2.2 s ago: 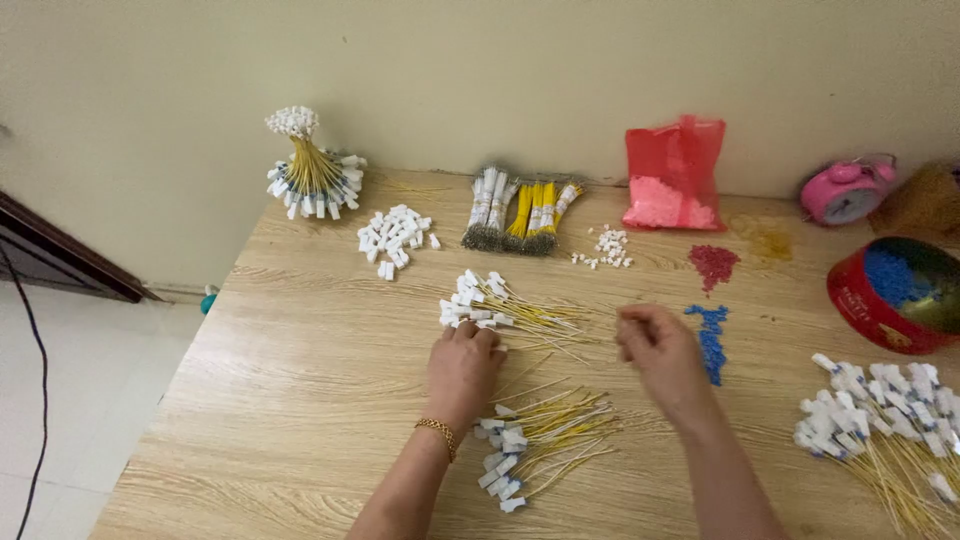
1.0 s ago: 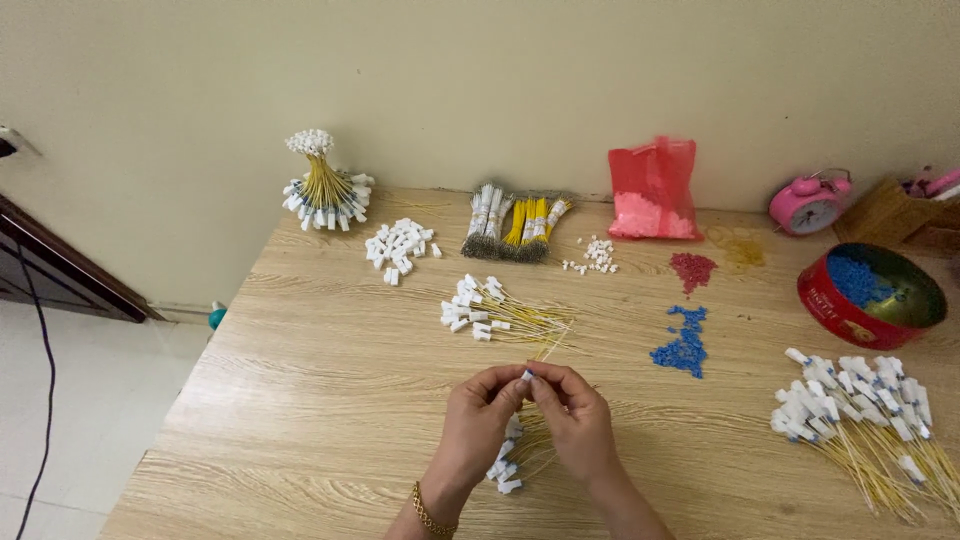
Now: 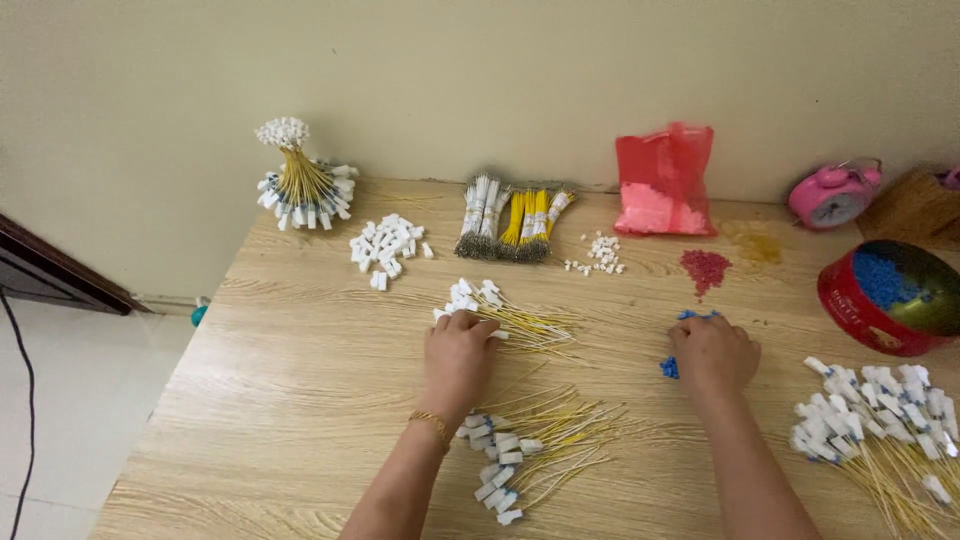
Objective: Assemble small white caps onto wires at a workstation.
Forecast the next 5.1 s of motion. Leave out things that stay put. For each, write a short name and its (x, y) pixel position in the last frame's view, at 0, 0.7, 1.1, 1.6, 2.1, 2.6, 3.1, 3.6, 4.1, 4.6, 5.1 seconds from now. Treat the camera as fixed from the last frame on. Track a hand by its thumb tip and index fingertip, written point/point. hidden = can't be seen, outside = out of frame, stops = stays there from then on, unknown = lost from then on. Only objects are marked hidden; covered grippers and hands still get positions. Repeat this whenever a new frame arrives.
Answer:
wire pair with white connector: hidden (508, 350) (515, 391) (515, 396) (481, 408) hidden hidden hidden hidden hidden hidden
wire pair with white connector: hidden hidden hidden hidden (491, 353) (484, 358) (486, 374) (519, 395) (527, 396) (507, 403) hidden
left hand: (494, 339)/(495, 327) (503, 363)/(503, 348) (518, 407)/(520, 390) (507, 409)/(511, 394) (476, 365)/(473, 347) (480, 360)/(476, 350) (479, 379)/(485, 372) (518, 409)/(523, 398) (522, 408)/(530, 396) (507, 409)/(502, 401) (478, 353)/(477, 333)
right hand: (675, 331)/(683, 333) (550, 371)/(543, 360) (530, 394)/(520, 383) (544, 415)/(533, 391) (685, 355)/(683, 347) (649, 355)/(656, 356) (583, 373)/(574, 361) (532, 397)/(522, 384) (536, 407)/(529, 389) (567, 395)/(564, 379) (654, 368)/(662, 367)

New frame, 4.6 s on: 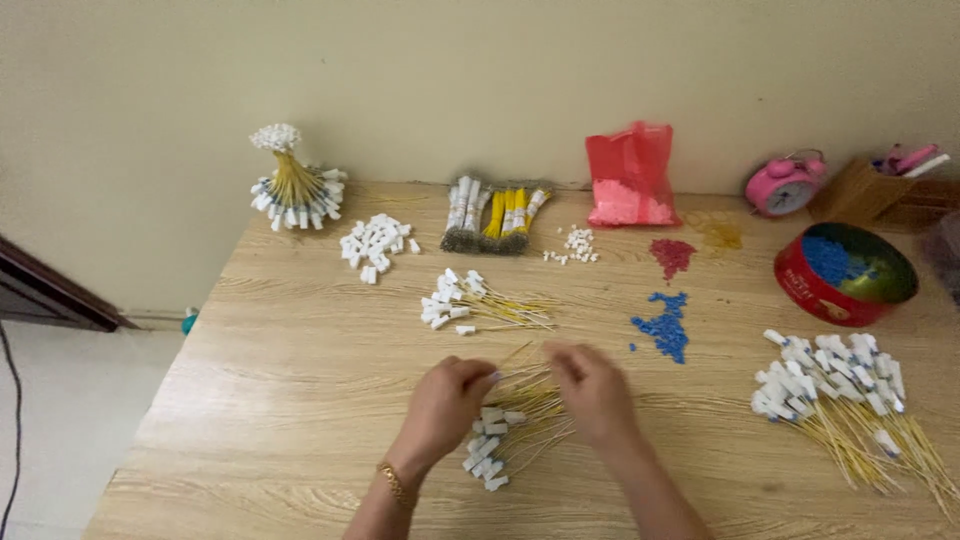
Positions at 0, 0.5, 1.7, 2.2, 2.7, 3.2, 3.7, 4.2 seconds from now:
wire pair with white connector: (470, 330) (469, 326) (505, 359) (514, 364) (509, 358) (469, 373) stops
tiny blue plastic clip: (633, 347) (627, 341) (522, 362) hidden hidden hidden hidden hidden
left hand: (495, 378)/(491, 373) (467, 334)/(466, 316) (504, 371)/(508, 364) (513, 374)/(519, 363) (507, 367)/(514, 355) (474, 371)/(472, 363) (467, 320)/(464, 308) (467, 312)/(464, 308)
right hand: (550, 364)/(547, 351) (631, 341)/(639, 341) (524, 364)/(519, 352) (523, 364)/(517, 354) (514, 369)/(508, 350) (635, 321)/(645, 312) (627, 317)/(638, 314) (648, 318)/(648, 316)

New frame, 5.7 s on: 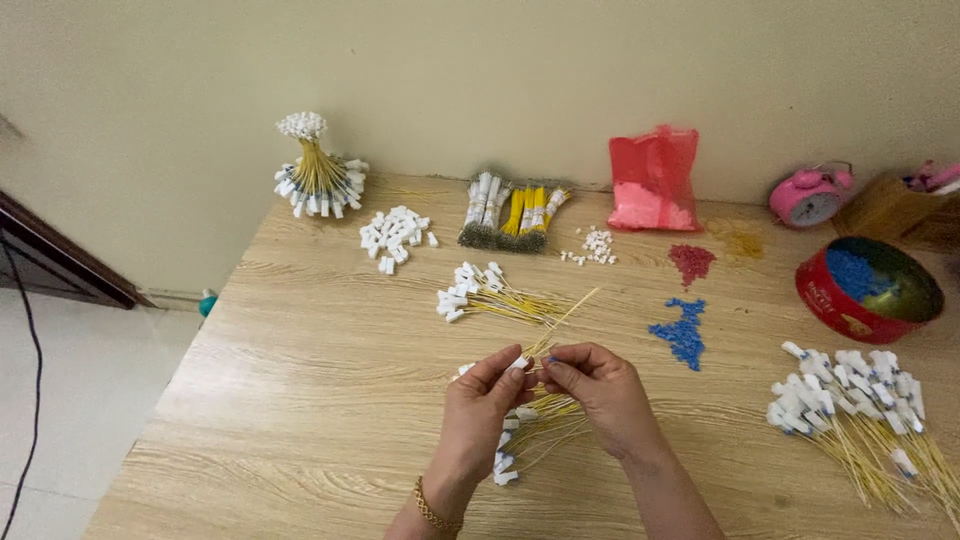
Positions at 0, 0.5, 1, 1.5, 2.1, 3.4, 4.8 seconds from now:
left hand: (518, 373)/(522, 351) (520, 375)/(523, 359) (529, 380)/(531, 362) (526, 377)/(528, 364) (454, 326)/(449, 311) (472, 286)/(474, 281) (535, 375)/(544, 357)
right hand: (560, 364)/(554, 353) (553, 367)/(546, 355) (536, 373)/(528, 363) (546, 386)/(534, 356) (644, 328)/(653, 327) (641, 352)/(638, 348) (546, 358)/(540, 352)

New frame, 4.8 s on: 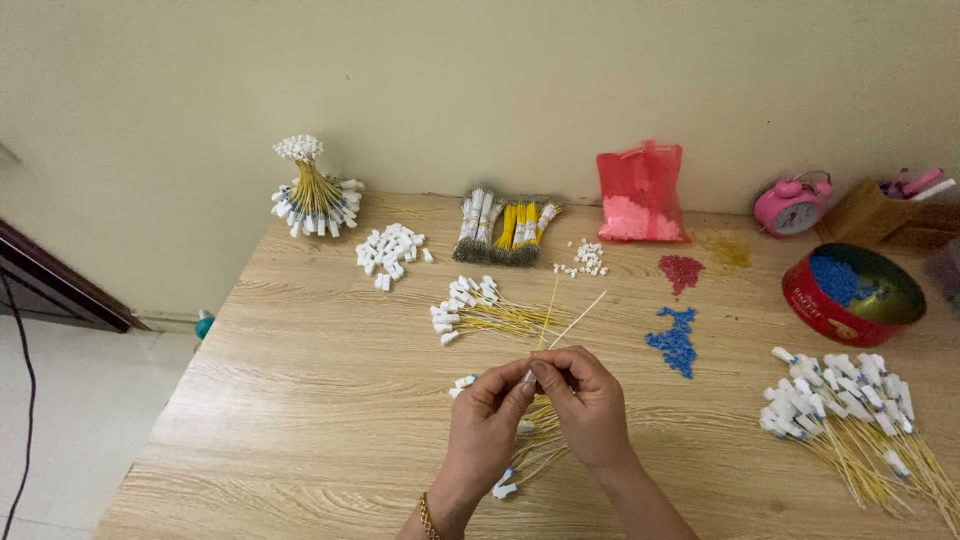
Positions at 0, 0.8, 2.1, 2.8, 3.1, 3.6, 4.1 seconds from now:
wire pair with white connector: hidden hidden hidden (487, 269) (500, 282) (527, 366) (529, 373)
left hand: (530, 384)/(539, 367) (535, 380)/(535, 365) (476, 283)/(481, 267) (480, 274)/(493, 268) (494, 291)/(505, 287) (532, 381)/(531, 353) (525, 386)/(531, 365)
right hand: (540, 367)/(535, 361) (541, 377)/(535, 358) (651, 330)/(660, 333) (660, 312)/(660, 308) (608, 317)/(604, 310) (540, 363)/(536, 358) (537, 374)/(530, 362)

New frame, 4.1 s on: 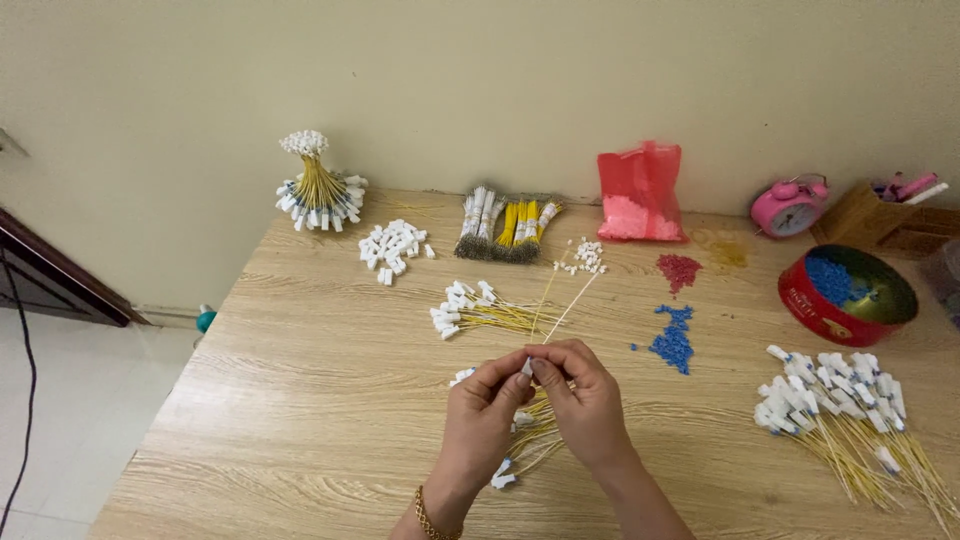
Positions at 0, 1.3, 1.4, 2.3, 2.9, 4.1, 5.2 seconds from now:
wire pair with white connector: hidden hidden hidden (491, 297) (524, 332) (512, 379) hidden
left hand: (526, 377)/(531, 358) (485, 291)/(499, 292) (480, 293)/(494, 294) (482, 295)/(488, 290) (507, 334)/(522, 338) (501, 384)/(504, 374) (503, 274)/(496, 268)
right hand: (537, 366)/(530, 354) (627, 343)/(636, 343) (624, 342)/(635, 344) (591, 339)/(586, 336) (534, 334)/(526, 327) (572, 368)/(570, 350) (593, 326)/(592, 320)

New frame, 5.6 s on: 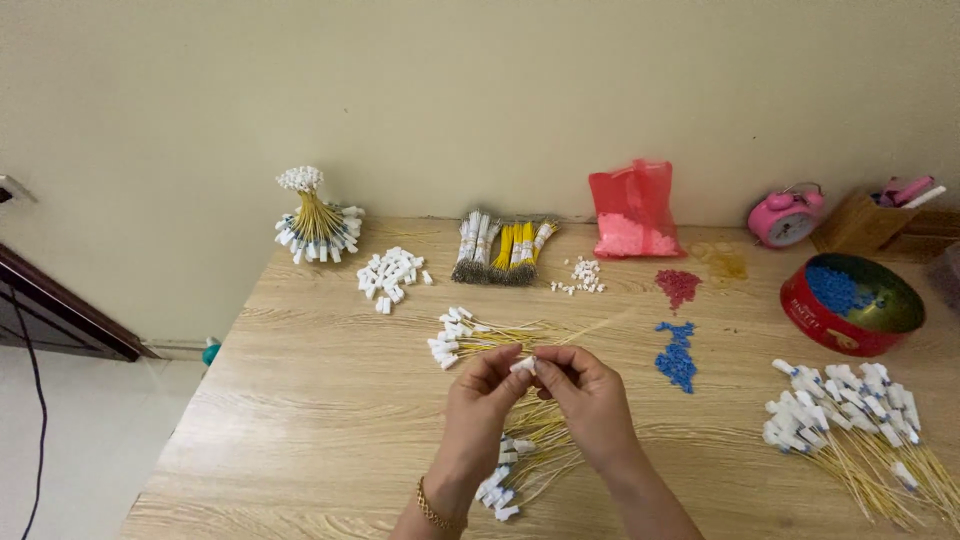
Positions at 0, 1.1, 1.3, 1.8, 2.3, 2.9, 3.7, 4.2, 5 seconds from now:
wire pair with white connector: (526, 363) (529, 390) (532, 389) (531, 391) (535, 387) (513, 402) hidden hidden hidden
wire pair with white connector: hidden hidden hidden hidden hidden hidden hidden (484, 318) (513, 370)
tiny blue plastic clip: hidden hidden (539, 384) (540, 383) (540, 382) (511, 403) hidden hidden hidden
left hand: (522, 372)/(522, 356) (534, 402)/(539, 380) (536, 403)/(539, 383) (537, 405)/(540, 383) (533, 399)/(537, 381) (509, 406)/(508, 393) (460, 328)/(473, 304) (480, 323)/(477, 316) (497, 382)/(507, 367)
right hand: (544, 366)/(537, 357) (545, 384)/(538, 376) (547, 390)/(541, 378) (544, 390)/(535, 379) (549, 395)/(537, 380) (613, 377)/(613, 358) (660, 363)/(659, 355) (633, 352)/(639, 349) (530, 377)/(524, 366)

